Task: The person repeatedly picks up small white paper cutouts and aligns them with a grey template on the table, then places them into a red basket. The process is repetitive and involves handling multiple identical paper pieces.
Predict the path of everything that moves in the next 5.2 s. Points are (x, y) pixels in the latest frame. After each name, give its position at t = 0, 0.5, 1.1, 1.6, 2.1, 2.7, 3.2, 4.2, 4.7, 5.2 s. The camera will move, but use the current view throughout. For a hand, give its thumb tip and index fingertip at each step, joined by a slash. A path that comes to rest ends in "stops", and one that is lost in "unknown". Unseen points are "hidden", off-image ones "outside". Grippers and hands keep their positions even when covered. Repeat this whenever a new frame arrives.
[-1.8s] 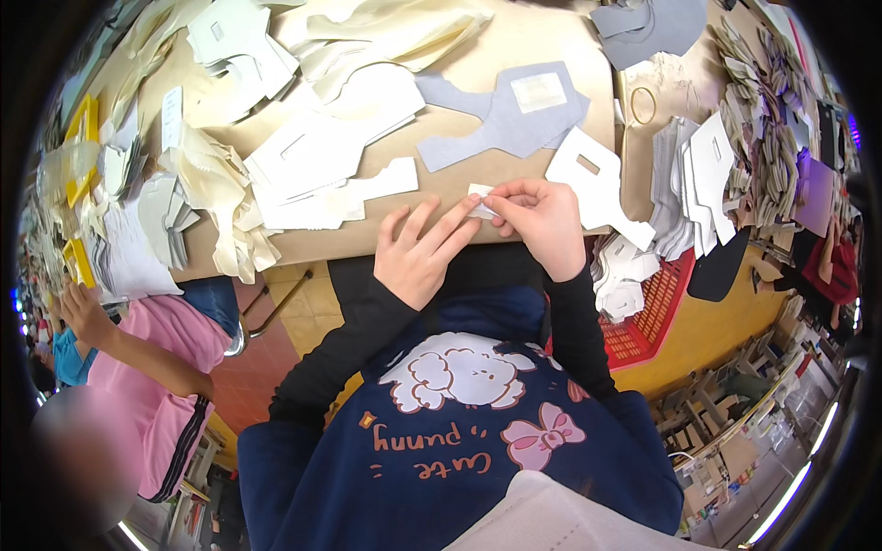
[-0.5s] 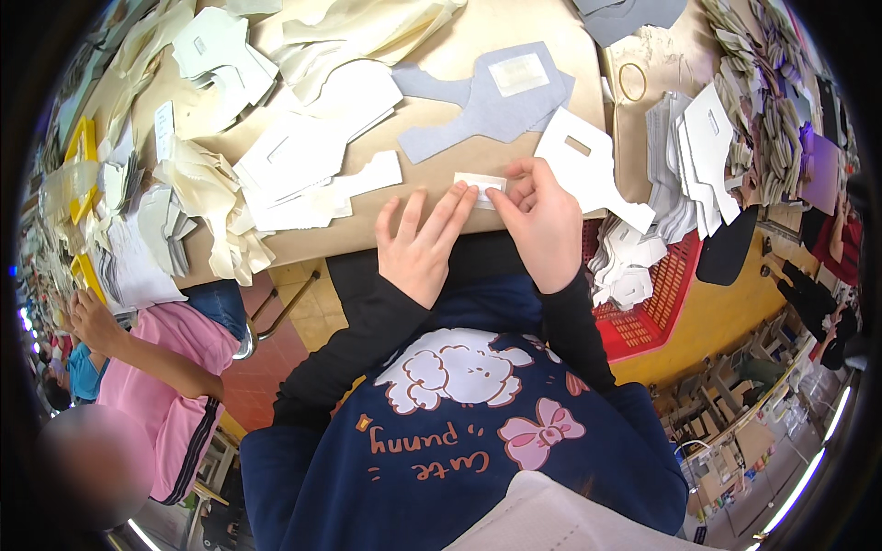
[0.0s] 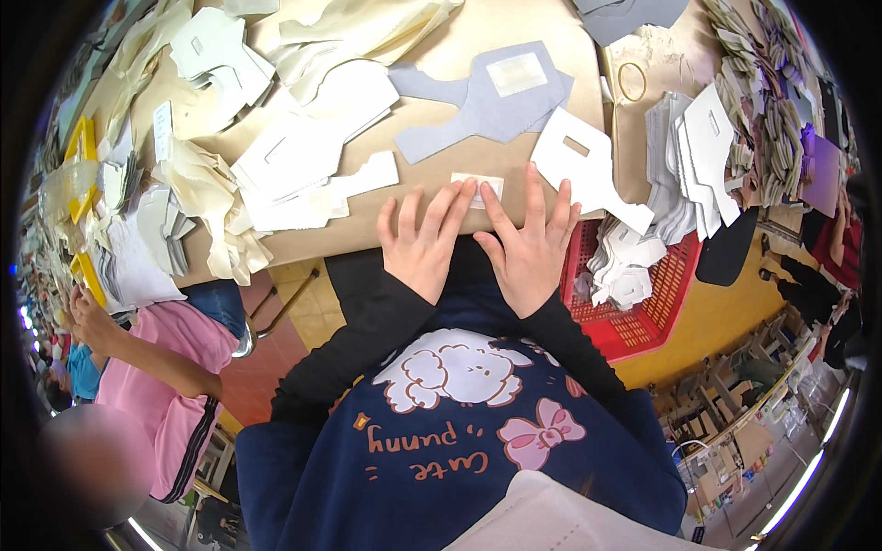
white and grey slotted cutout: (579, 161) (579, 161) (579, 161) (574, 157) (616, 175) (496, 230) (482, 213) stops
left hand: (433, 230)/(464, 184) (417, 239)/(455, 200) (414, 242)/(453, 201) (424, 235)/(478, 194) (419, 234)/(468, 195) (407, 252)/(389, 209) (443, 214)/(440, 200) (447, 208)/(443, 196) stops
right hand: (474, 233)/(482, 189) (476, 224)/(466, 192) (491, 214)/(479, 188) (576, 188)/(613, 161) (625, 195)/(634, 195) (527, 215)/(534, 195) (514, 219)/(520, 187) (515, 226)/(512, 210) (514, 225)/(507, 206) (513, 226)/(500, 204)

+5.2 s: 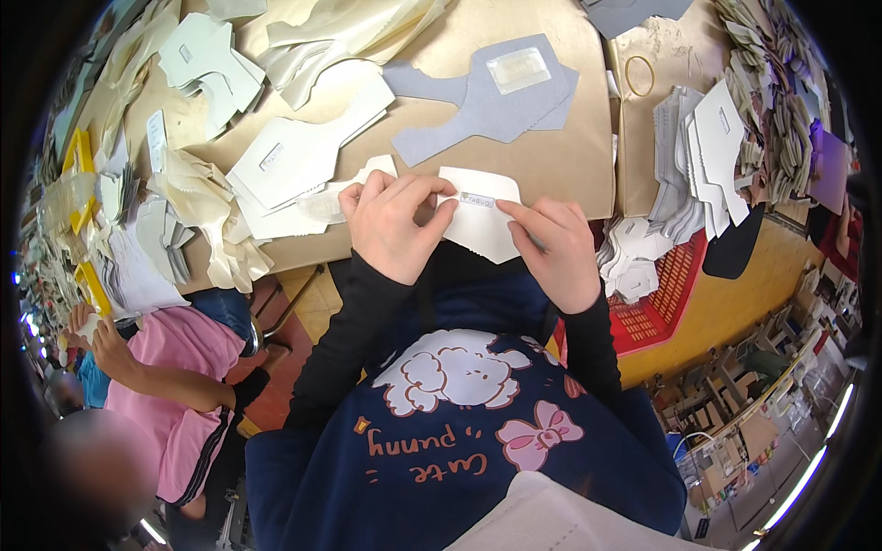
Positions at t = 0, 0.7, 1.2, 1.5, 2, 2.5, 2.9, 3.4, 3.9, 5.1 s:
small rectangular logo label: (477, 200) (477, 200) (477, 200) (477, 200) (477, 200) (477, 200) (451, 194) stops
white and grey slotted cutout: (481, 214) (480, 214) (482, 213) (486, 215) (487, 231) (529, 231) (531, 206) (463, 211) stops
left hand: (449, 204)/(446, 195) (454, 201)/(448, 192) (452, 199)/(447, 191) (455, 220)/(436, 191) (455, 234)/(458, 214) (423, 196)/(423, 186) (428, 208)/(432, 178) (428, 207)/(420, 191) stops
right hand: (518, 227)/(503, 204) (515, 231)/(497, 207) (516, 236)/(486, 213) (520, 222)/(518, 200) (529, 226)/(526, 219) (564, 226)/(565, 211) (561, 199)/(562, 176) (488, 207)/(491, 189) stops

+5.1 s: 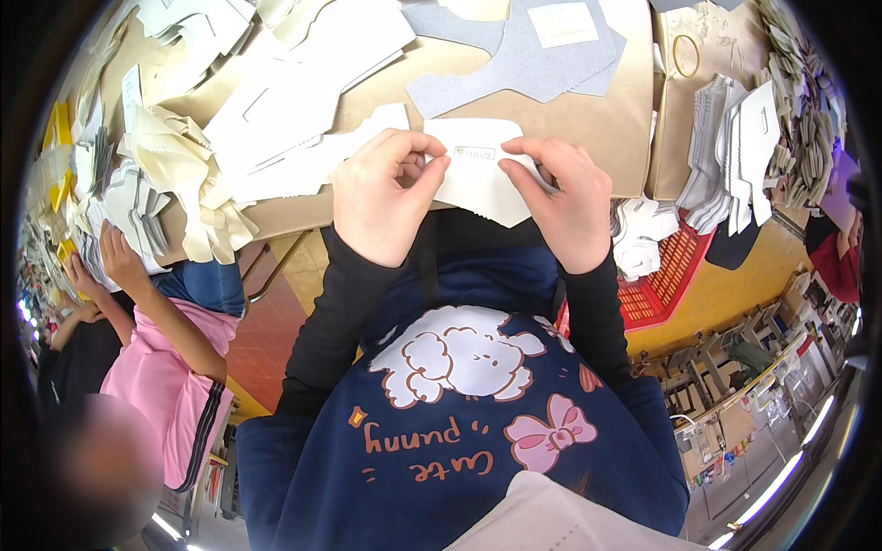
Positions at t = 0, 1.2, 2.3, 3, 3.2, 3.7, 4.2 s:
small rectangular logo label: (475, 153) (473, 147) hidden hidden hidden (526, 131) (488, 169)
white and grey slotted cutout: (480, 169) (477, 164) (489, 153) (497, 130) (511, 124) (542, 137) (495, 146)
left hand: (438, 161)/(430, 150) (440, 159)/(440, 135) (453, 150)/(468, 119) (478, 184)/(481, 138) (485, 162)/(490, 115) (387, 191)/(364, 130) (467, 180)/(478, 153)
right hand: (506, 165)/(510, 147) (505, 160)/(501, 135) (505, 147)/(497, 120) (490, 194)/(505, 147) (487, 181)/(492, 136) (553, 184)/(562, 133) (504, 207)/(509, 186)

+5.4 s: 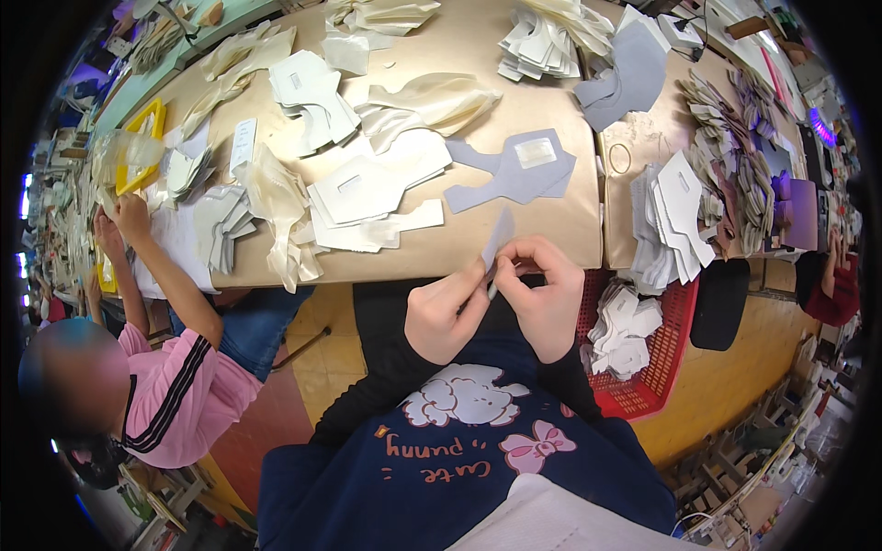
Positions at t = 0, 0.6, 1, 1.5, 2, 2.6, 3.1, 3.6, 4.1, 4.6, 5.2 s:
small rectangular logo label: hidden hidden hidden (472, 257) (404, 236) (389, 307) hidden hidden hidden hidden hidden
white and grey slotted cutout: (498, 244) (492, 249) (491, 250) (471, 256) (418, 230) (399, 326) (677, 201) stops
white and grey labelled cutout: (525, 167) (525, 167) (525, 167) (525, 167) (525, 167) (525, 167) (529, 164) (533, 199) (516, 228) (419, 189) (414, 202)
white and grey labelled cutout: (562, 174) (562, 174) (562, 174) (562, 174) (562, 174) (562, 174) (562, 174) (563, 186) (541, 230) (470, 233) (465, 239)
left hand: (478, 282)/(483, 263) (475, 286)/(482, 249) (471, 282)/(480, 247) (453, 255)/(456, 249) (354, 236)/(361, 231) (337, 268)/(358, 304) (507, 219)/(501, 171) (523, 242)/(509, 166) (517, 274)/(515, 209) (447, 244)/(460, 215) (453, 248)/(465, 229)
right hand: (501, 262)/(502, 257) (500, 263)/(500, 261) (499, 265)/(499, 259) (487, 267)/(492, 264) (517, 256)/(526, 259) (441, 325)/(433, 307) (687, 234)/(694, 225) (578, 250)/(588, 224) (532, 305)/(594, 206) (527, 247)/(543, 211) (513, 241)/(517, 241)

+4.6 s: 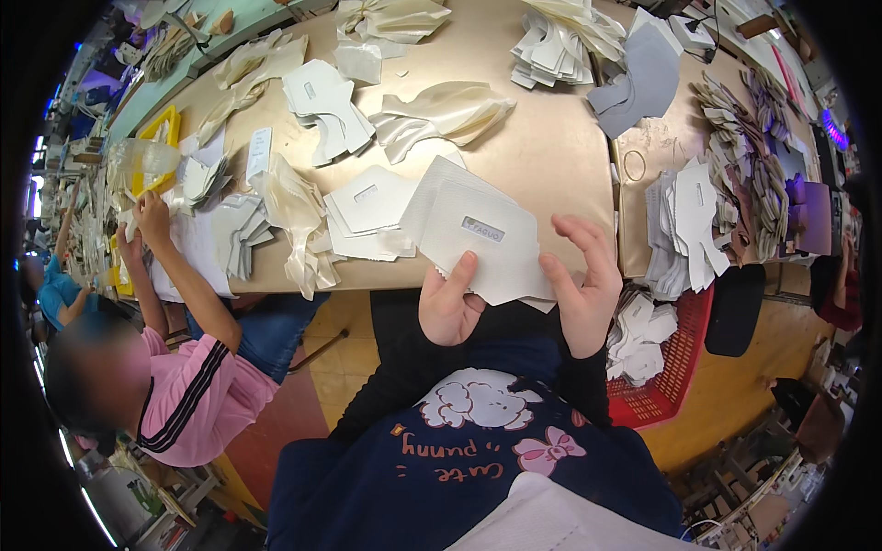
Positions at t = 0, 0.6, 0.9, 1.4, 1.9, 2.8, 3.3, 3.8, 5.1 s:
white and grey labelled cutout: (433, 200) (428, 212) (427, 214) (422, 207) (422, 207) (422, 207) (422, 207) (422, 207) (430, 217)
white and grey labelled cutout: (484, 244) (480, 250) (480, 251) (505, 234) (497, 250) (500, 251) (514, 260) (514, 254) (546, 189)
left hand: (462, 254)/(475, 225) (467, 257)/(480, 238) (458, 259)/(472, 240) (502, 287)/(498, 233) (495, 273)/(491, 247) (497, 274)/(498, 254) (499, 276)/(499, 262) (484, 282)/(482, 267) (421, 213)/(398, 192)
right hand: (540, 257)/(556, 221) (527, 251)/(531, 251) (525, 251)/(531, 249) (516, 275)/(519, 264) (510, 263)/(513, 248) (513, 264)/(512, 248) (539, 241)/(533, 234) (619, 219)/(621, 213) (622, 248)/(624, 234)

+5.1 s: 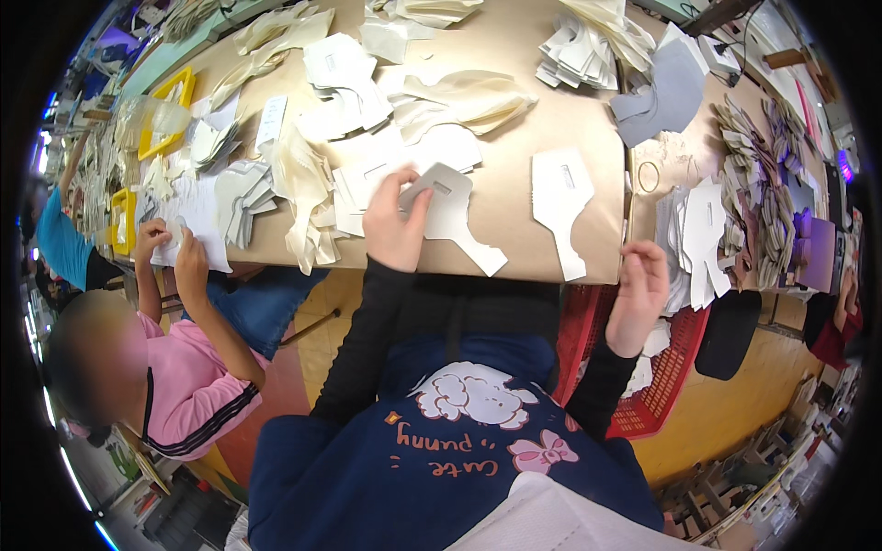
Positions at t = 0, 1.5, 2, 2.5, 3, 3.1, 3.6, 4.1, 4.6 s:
white and grey labelled cutout: (441, 204) (519, 293) (518, 289) (497, 248) (493, 243) (494, 243) (496, 245) (502, 256) (517, 272)
left hand: (431, 198)/(410, 175) (507, 293)/(484, 246) (499, 277)/(488, 240) (471, 243)/(460, 210) (461, 275)/(491, 243) (459, 276)/(491, 243) (460, 252)/(457, 217) (461, 256)/(459, 232) (478, 289)/(490, 274)
right hand: (629, 257)/(632, 243) (527, 292)/(518, 284) (527, 291)/(517, 280) (555, 250)/(572, 222) (529, 286)/(513, 247) (529, 285)/(514, 247) (580, 308)/(572, 276) (534, 294)/(527, 269) (497, 293)/(502, 292)

